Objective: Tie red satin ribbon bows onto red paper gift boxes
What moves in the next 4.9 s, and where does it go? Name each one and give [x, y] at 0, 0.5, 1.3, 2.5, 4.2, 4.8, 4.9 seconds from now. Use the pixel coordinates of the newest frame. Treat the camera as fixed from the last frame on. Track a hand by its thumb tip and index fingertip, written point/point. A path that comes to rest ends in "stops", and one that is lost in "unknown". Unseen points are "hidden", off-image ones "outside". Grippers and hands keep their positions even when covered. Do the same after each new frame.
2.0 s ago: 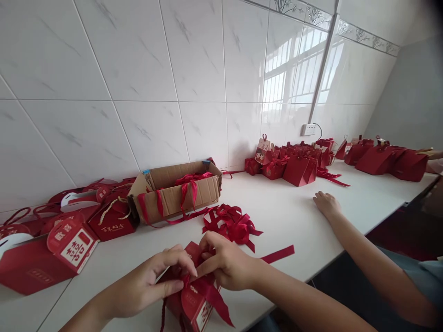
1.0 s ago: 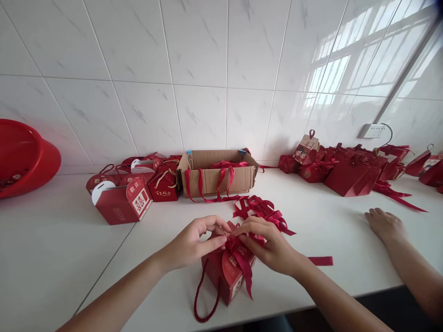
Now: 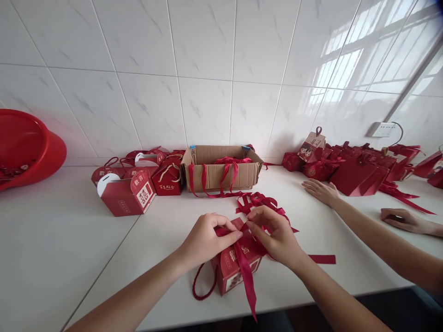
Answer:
red gift box with cord handle: [237, 260] [235, 259] [235, 258] [237, 255] [269, 173] stops
red satin ribbon bow: [241, 242] [244, 240] [242, 241] [240, 236] [268, 163] stops
left hand: [242, 232]/[238, 238] [241, 235]/[239, 236] [240, 239]/[236, 240] [220, 219]/[227, 225] [210, 211]/[210, 203] [215, 199]/[205, 199] [215, 194]/[205, 193]
right hand: [249, 222]/[250, 221] [258, 220]/[250, 218] [248, 224]/[258, 234] [262, 277]/[240, 206] unknown

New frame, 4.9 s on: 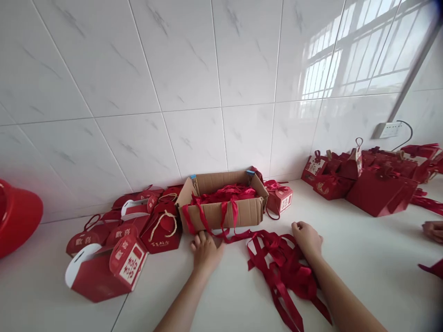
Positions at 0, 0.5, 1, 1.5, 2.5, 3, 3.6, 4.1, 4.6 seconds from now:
red gift box with white-lined flaps: [107, 268] [107, 268] [107, 268] [107, 268] [107, 268] [132, 278] [171, 294] outside outside
red satin ribbon strip: [285, 315] [285, 315] [285, 315] [285, 315] outside outside outside outside outside
left hand: [222, 240]/[210, 237] [217, 250]/[211, 244] [219, 250]/[214, 241] [220, 269]/[216, 254] outside/[173, 327] unknown
right hand: [294, 224]/[295, 232] [321, 218]/[322, 226] [331, 225]/[331, 228] [324, 239]/[325, 243] unknown

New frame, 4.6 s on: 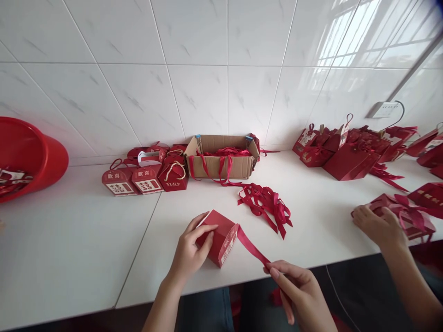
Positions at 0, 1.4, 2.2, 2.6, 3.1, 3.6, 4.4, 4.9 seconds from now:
red gift box with white-lined flaps: [217, 237] [215, 238] [218, 237] [220, 238] [224, 247] [225, 257] [218, 255] [220, 257]
red satin ribbon strip: [262, 256] [251, 292] [245, 258] [241, 256] [235, 255] [235, 253] [229, 244] [234, 259]
left hand: [210, 233]/[217, 227] [263, 302]/outside [207, 239]/[219, 230] [212, 240]/[221, 232] [218, 248]/[226, 250] [227, 231]/[231, 235] [197, 232]/[194, 232] [197, 236]/[193, 233]
right hand: [269, 271]/[263, 271] [259, 291]/[252, 289] [243, 243]/[250, 258] [239, 242]/[248, 257] [237, 251]/[238, 266] [242, 243]/[239, 236] [230, 227]/[232, 235] [223, 234]/[224, 246]

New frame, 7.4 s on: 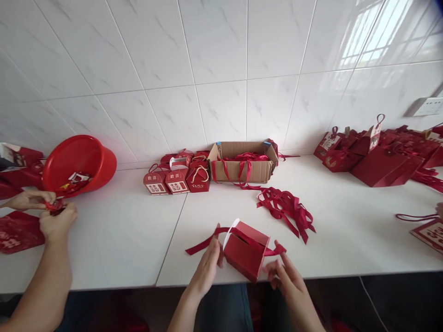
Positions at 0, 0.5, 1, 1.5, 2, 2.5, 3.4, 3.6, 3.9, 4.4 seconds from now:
red gift box with white-lined flaps: [246, 250] [247, 249] [251, 253] [253, 266] stops
red satin ribbon strip: [239, 235] [243, 237] [245, 236] [243, 238] [247, 235] [222, 222] [228, 210] [230, 208] [231, 207] [246, 183]
left hand: [218, 241]/[227, 240] [193, 208]/[199, 205] [187, 210]/[192, 207] [190, 208]/[197, 205] [183, 210]/[185, 213] [213, 188]/[213, 190] [229, 190]/[232, 198] [233, 190]/[234, 197] [234, 191]/[237, 197] [242, 181]/[244, 192]
right hand: [278, 261]/[272, 246] [295, 235]/[298, 236] [304, 217]/[304, 215] [314, 202]/[301, 194] [326, 209]/[323, 208] [288, 189]/[283, 191] [278, 183]/[273, 188] [279, 181]/[271, 183] [278, 180]/[271, 181] [257, 172]/[255, 174]

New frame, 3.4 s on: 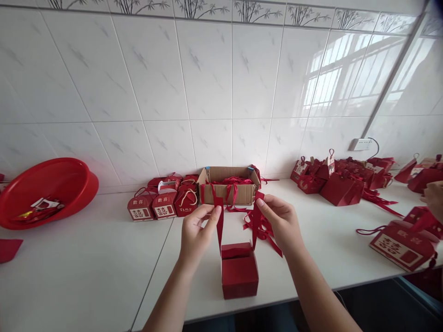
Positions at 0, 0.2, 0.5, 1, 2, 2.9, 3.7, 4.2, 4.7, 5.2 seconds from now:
red satin ribbon strip: [220, 226] [222, 224] [223, 223] [235, 203] [235, 217] [233, 220] [236, 219] [231, 221] [233, 221] [238, 228]
left hand: [221, 208]/[223, 216] [224, 208]/[225, 215] [225, 210]/[227, 215] [231, 201]/[233, 211] [236, 212]/[236, 221] [234, 215]/[237, 222] [226, 227]/[233, 222] [227, 218]/[228, 225] [228, 220]/[235, 226] [205, 237]/[208, 224]
right hand: [258, 201]/[255, 206] [258, 200]/[253, 202] [258, 199]/[253, 201] [243, 194]/[241, 196] [238, 207]/[232, 215] [244, 218]/[231, 216] [252, 219]/[241, 213] [250, 219]/[236, 221] [248, 220]/[234, 221] [270, 227]/[261, 225]

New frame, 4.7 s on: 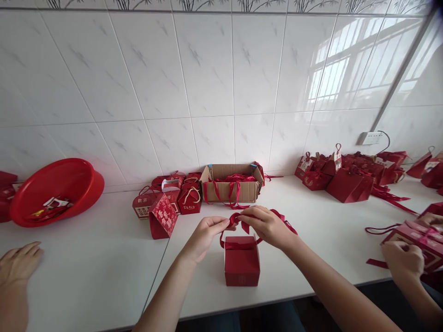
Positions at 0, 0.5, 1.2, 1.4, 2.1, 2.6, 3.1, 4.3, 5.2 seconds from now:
red satin ribbon strip: [235, 219] [241, 226] [239, 240] [240, 240] [239, 240] [240, 240] [241, 239] [242, 243] [243, 244]
left hand: [231, 218]/[237, 224] [208, 235]/[210, 222] [203, 270]/[205, 265] [209, 264]/[207, 263] [233, 250]/[228, 231] [236, 247]/[231, 241] [230, 247]/[231, 249] [227, 242]/[224, 237] [221, 252]/[216, 247]
right hand: [250, 218]/[236, 219] [273, 225]/[264, 223] [275, 247]/[271, 251] [281, 244]/[273, 244] [255, 257]/[256, 227] [252, 250]/[251, 228] [253, 251]/[249, 227] [261, 235]/[256, 235] [262, 242]/[272, 255]

